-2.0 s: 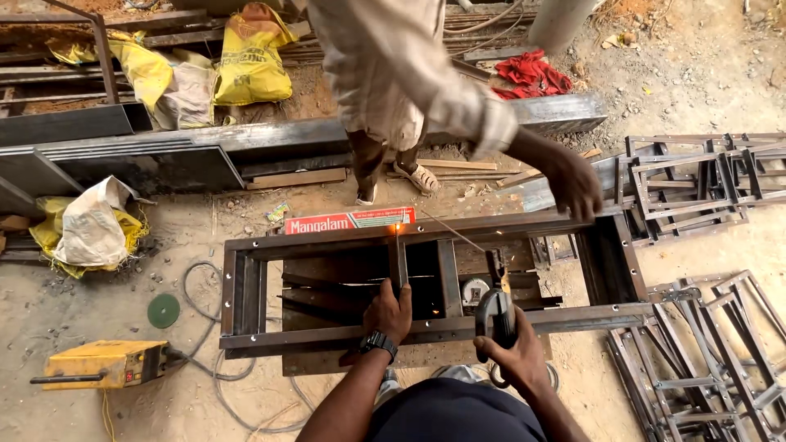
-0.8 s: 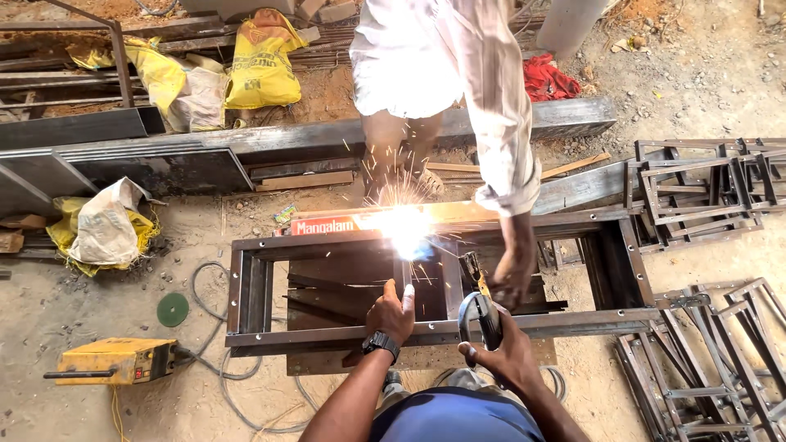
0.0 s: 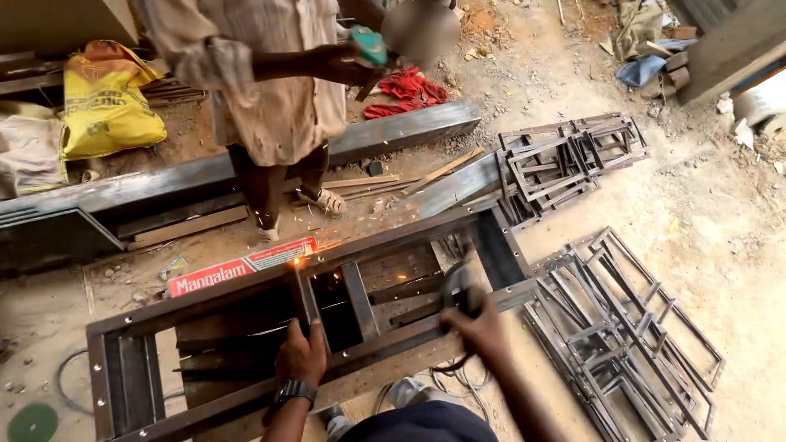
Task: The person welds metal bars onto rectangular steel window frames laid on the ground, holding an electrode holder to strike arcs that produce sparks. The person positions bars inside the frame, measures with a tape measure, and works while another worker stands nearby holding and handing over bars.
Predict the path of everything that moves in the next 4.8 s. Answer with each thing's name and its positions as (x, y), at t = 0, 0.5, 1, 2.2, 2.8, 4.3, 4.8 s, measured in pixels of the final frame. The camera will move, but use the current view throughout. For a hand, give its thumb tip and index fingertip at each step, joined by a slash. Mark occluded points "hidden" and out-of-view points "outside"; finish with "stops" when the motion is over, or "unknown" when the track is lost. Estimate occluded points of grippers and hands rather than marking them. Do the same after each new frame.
black welding electrode holder: (464, 285) (484, 192) (487, 224) stops
tape measure: (367, 47) (367, 47) (367, 47) (297, 202) (376, 394) (396, 339) (390, 336)
left hand: (316, 321)/(296, 319) (319, 320)/(299, 319) (325, 317)/(304, 315) (326, 340)/(322, 324) (318, 343)/(302, 325) (166, 405)/(180, 421) (216, 403)/(219, 414)
right hand: (446, 313)/(456, 299) (484, 213)/(495, 191) (418, 178)/(434, 159) (303, 188)/(293, 195) (356, 352)/(350, 364) (400, 335)/(392, 331) (394, 337)/(387, 336)

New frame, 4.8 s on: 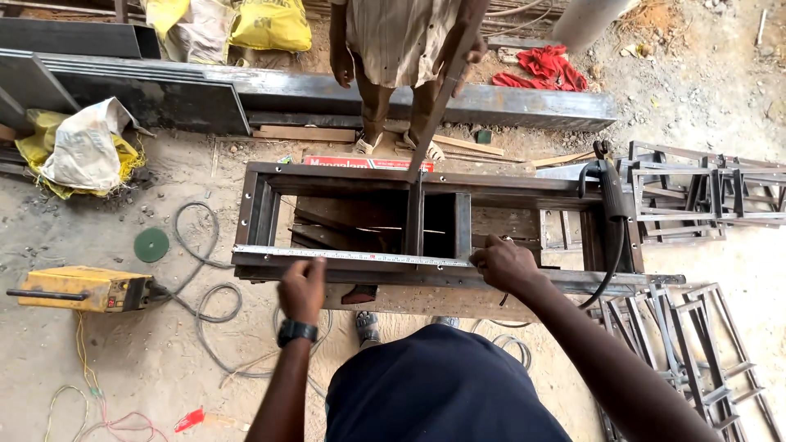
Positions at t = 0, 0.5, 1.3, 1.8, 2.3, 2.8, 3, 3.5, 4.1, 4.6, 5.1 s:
black welding electrode holder: (612, 190) (612, 190) (612, 190) (612, 190) (612, 190) (612, 190) (612, 190) (612, 190) (612, 190) (614, 185) (628, 324)
tape measure: (480, 260) (481, 256) (486, 255) (487, 254) (489, 256) (497, 248) (510, 236) (512, 193) (503, 237) (517, 234) (517, 234)
left hand: (318, 260)/(315, 270) (411, 277)/(400, 260) (429, 278)/(397, 279) (429, 278)/(397, 277) (413, 266)/(407, 270) (405, 266)/(400, 261) (399, 265)/(395, 262) (391, 265)/(386, 264) (391, 264)/(383, 269) (395, 268)/(389, 266) (395, 232)/(398, 236)
right hand: (479, 267)/(471, 264) (485, 256)/(475, 255) (490, 256)/(479, 256) (492, 254)/(480, 256) (494, 256)/(483, 257) (485, 255)/(483, 239) (506, 226)/(509, 221) (524, 186)/(524, 184) (505, 230)/(512, 227) (564, 205)/(606, 181) (594, 346)/(611, 331)

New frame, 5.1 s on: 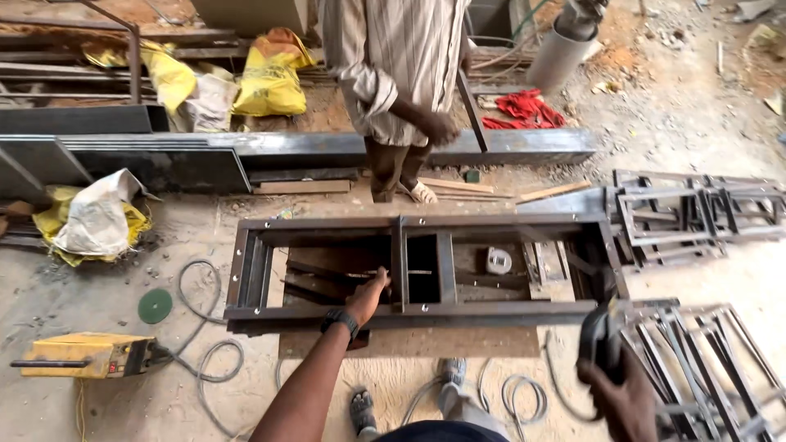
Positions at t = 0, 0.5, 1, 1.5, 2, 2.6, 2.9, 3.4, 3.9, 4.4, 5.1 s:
black welding electrode holder: (607, 338) (502, 431) (494, 429) (503, 435) (508, 431) (513, 427) (512, 427) (511, 428) (508, 424) stops
right hand: (584, 365)/(601, 350) outside/(530, 403) outside/(510, 395) outside/(511, 400) outside/(515, 398) outside/(514, 402) outside/(513, 397) outside/(511, 399) outside/(510, 400) outside/(512, 399) outside/(510, 401)

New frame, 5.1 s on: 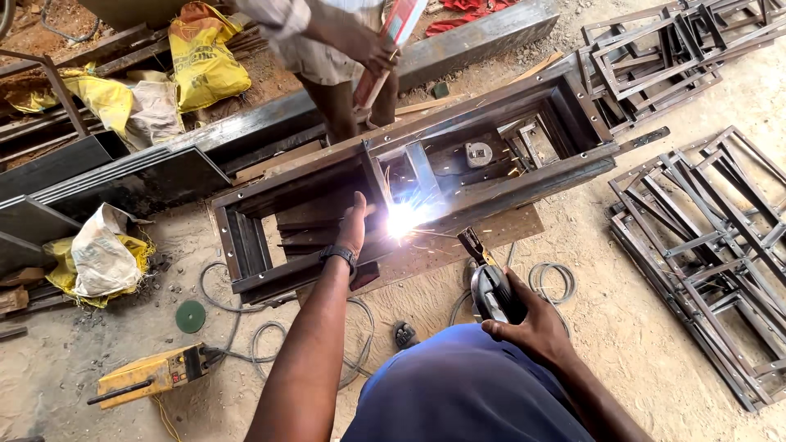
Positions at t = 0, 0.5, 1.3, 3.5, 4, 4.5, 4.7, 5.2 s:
black welding electrode holder: (495, 282) (498, 282) (629, 260) hidden hidden hidden hidden hidden
short steel bar: hidden hidden hidden hidden (265, 224) (385, 180) (399, 154) (398, 170)
steel crossbar: (378, 184) (376, 185) (375, 188) (350, 196) stops
left hand: (356, 192)/(373, 207) (358, 193)/(374, 206) (347, 198)/(364, 205) (286, 239)/(283, 246) (265, 221)/(264, 223) (402, 187)/(407, 185) (405, 170)/(392, 169) (403, 184)/(401, 194)
right hand: (484, 327)/(513, 272) (493, 319)/(511, 270) (613, 277)/(615, 260) unknown

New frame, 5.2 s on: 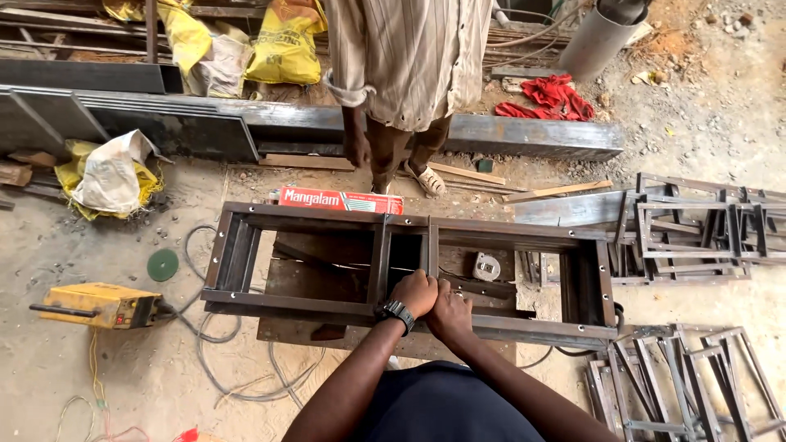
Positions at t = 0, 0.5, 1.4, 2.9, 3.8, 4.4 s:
short steel bar: (432, 260) (433, 263) (435, 258) (432, 259) (526, 279) (579, 302)
left hand: (431, 277)/(424, 282) (431, 284)/(420, 282) (436, 272)/(423, 273) (437, 269)/(424, 275) (519, 285)/(530, 289) (571, 295)/(585, 309)
right hand: (425, 303)/(439, 290) (426, 307)/(436, 284) (438, 314)/(442, 310) (439, 310)/(440, 307) (608, 313)/(627, 312) (592, 316)/(606, 321)

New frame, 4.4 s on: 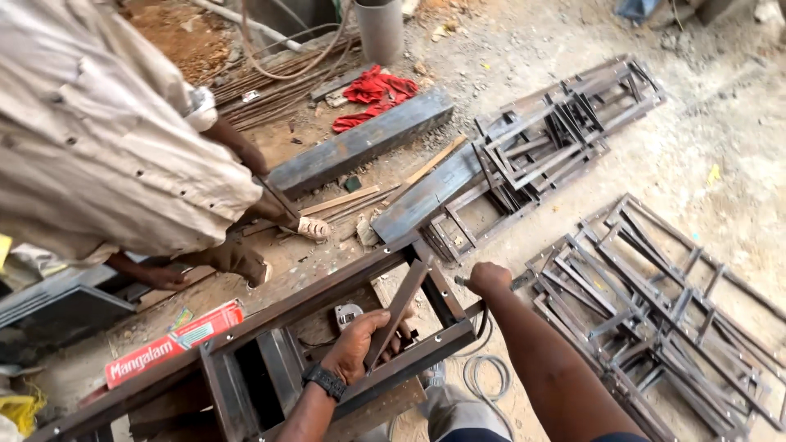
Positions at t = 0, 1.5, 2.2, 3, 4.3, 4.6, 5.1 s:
black welding electrode holder: (473, 282) (591, 353) (515, 332) (506, 332) stops
short steel bar: (397, 313) (410, 250) (406, 249) stops
left hand: (384, 314)/(408, 313) (400, 268)/(394, 255) (385, 258)/(387, 251) stops
right hand: (464, 282)/(480, 276) (578, 394)/(606, 352) (484, 390)/(539, 324) (477, 386)/(531, 319) (477, 384)/(528, 316) (477, 387)/(530, 325) (479, 385)/(531, 317)

